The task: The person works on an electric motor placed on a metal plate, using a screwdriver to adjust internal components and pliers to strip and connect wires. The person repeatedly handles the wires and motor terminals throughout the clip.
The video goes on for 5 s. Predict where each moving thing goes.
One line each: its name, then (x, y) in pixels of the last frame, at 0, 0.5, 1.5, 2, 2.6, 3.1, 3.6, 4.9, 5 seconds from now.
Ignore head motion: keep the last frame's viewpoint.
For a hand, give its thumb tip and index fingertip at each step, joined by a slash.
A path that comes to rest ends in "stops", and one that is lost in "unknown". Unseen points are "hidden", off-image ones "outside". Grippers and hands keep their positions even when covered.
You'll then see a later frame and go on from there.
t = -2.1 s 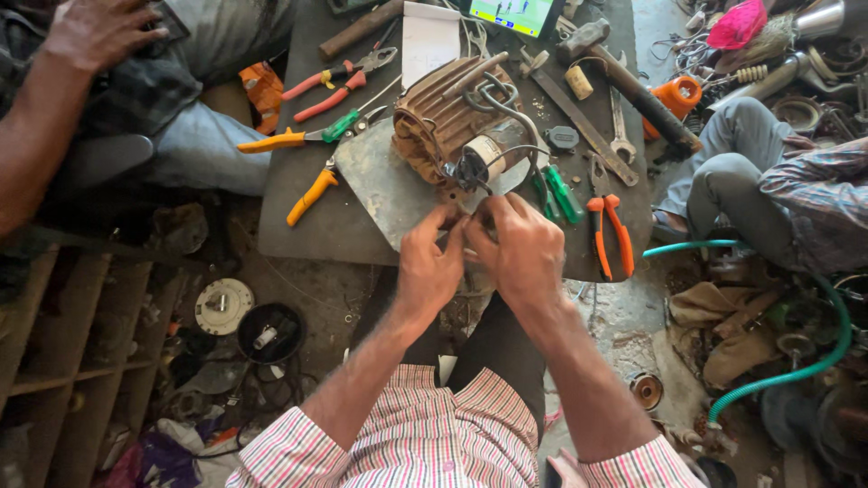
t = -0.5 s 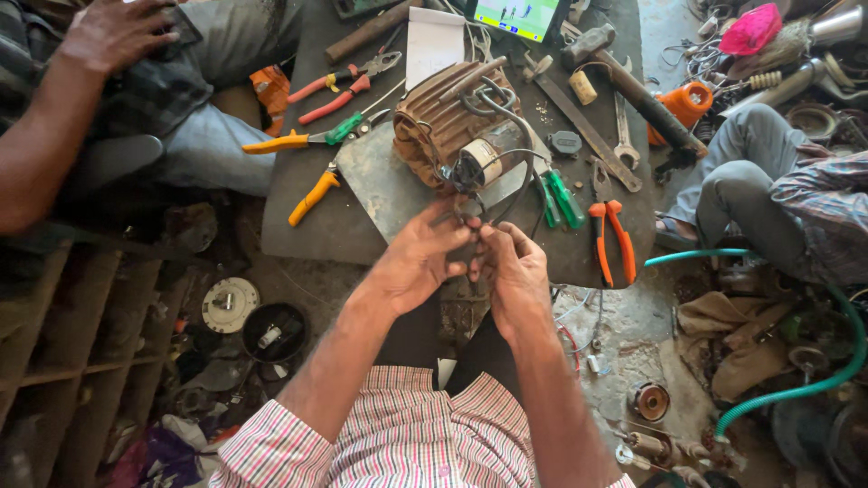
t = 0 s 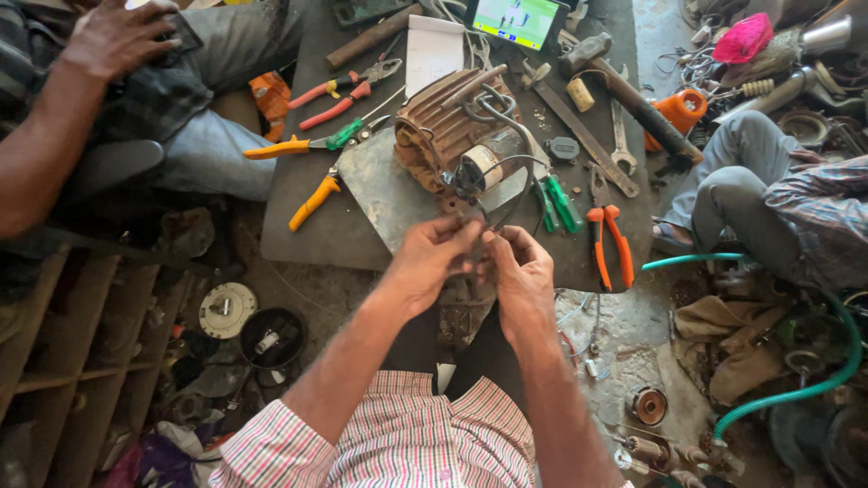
strip of black electrical tape: (479, 241) (473, 233) (454, 233) (449, 243) (440, 236) (439, 234) (430, 231) (465, 238) (468, 223)
left hand: (473, 228)/(482, 228) (467, 228)/(467, 251) (448, 256)/(441, 274) (439, 282)/(432, 296) (423, 272)/(405, 248) (421, 276)/(410, 248) (402, 240)/(370, 215) (463, 228)/(460, 214) (466, 227)/(461, 212)
right hand: (489, 235)/(487, 239) (480, 231)/(481, 233) (474, 199)/(477, 211) (471, 200)/(473, 210) (484, 219)/(490, 217) (469, 227)/(470, 224) (466, 233)/(469, 228) (478, 231)/(482, 225) (476, 227)/(479, 227)

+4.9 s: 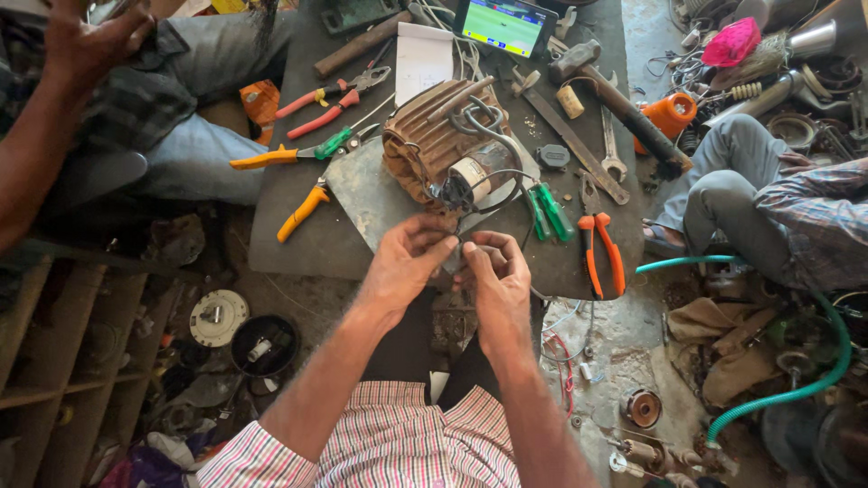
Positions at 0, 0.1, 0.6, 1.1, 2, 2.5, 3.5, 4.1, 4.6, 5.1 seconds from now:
strip of black electrical tape: (456, 252) (458, 237) (465, 231) (470, 234) (474, 248) (465, 235) (459, 230) (461, 231) (471, 243) (467, 230)
left hand: (454, 243)/(450, 228) (456, 242)/(451, 225) (461, 245)/(460, 227) (458, 216)/(464, 218) (453, 217)/(460, 219) (462, 247)/(451, 235) (448, 243)/(455, 241) (454, 248)/(450, 245) (459, 237)/(466, 229) (450, 239)/(457, 232)
right hand: (469, 246)/(473, 239) (466, 242)/(470, 241) (478, 236)/(477, 234) (477, 247)/(479, 248) (485, 269)/(489, 263) (489, 243)/(475, 228) (477, 240)/(472, 229) (478, 230)/(476, 226) (473, 257)/(472, 247) (470, 242)/(481, 222)

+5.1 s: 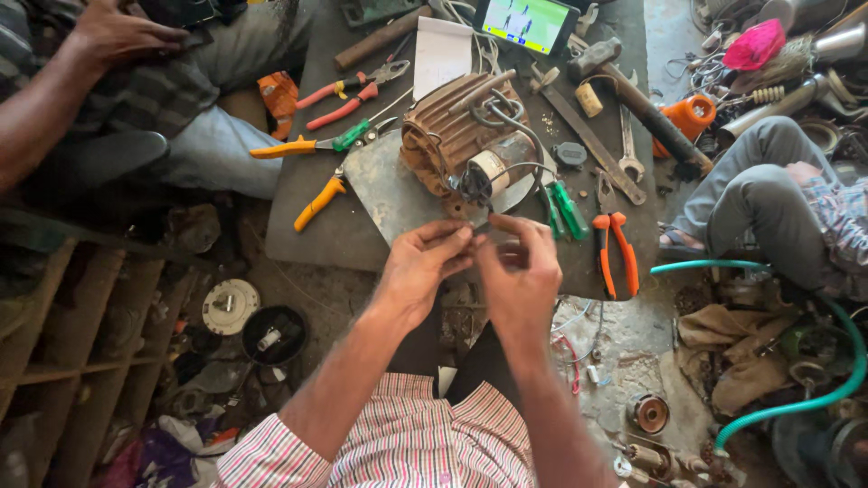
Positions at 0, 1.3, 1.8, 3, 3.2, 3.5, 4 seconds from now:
left hand: (463, 235)/(470, 228) (451, 225)/(454, 216) (461, 217)/(480, 222) (464, 229)/(474, 232) (465, 237)/(470, 235) (465, 240)/(460, 232) (474, 225)/(489, 232)
right hand: (483, 238)/(496, 218) (460, 238)/(470, 209) (496, 247)/(492, 223) (490, 224)/(506, 213) (479, 235)/(481, 218) (467, 256)/(481, 223) (494, 258)/(494, 239)

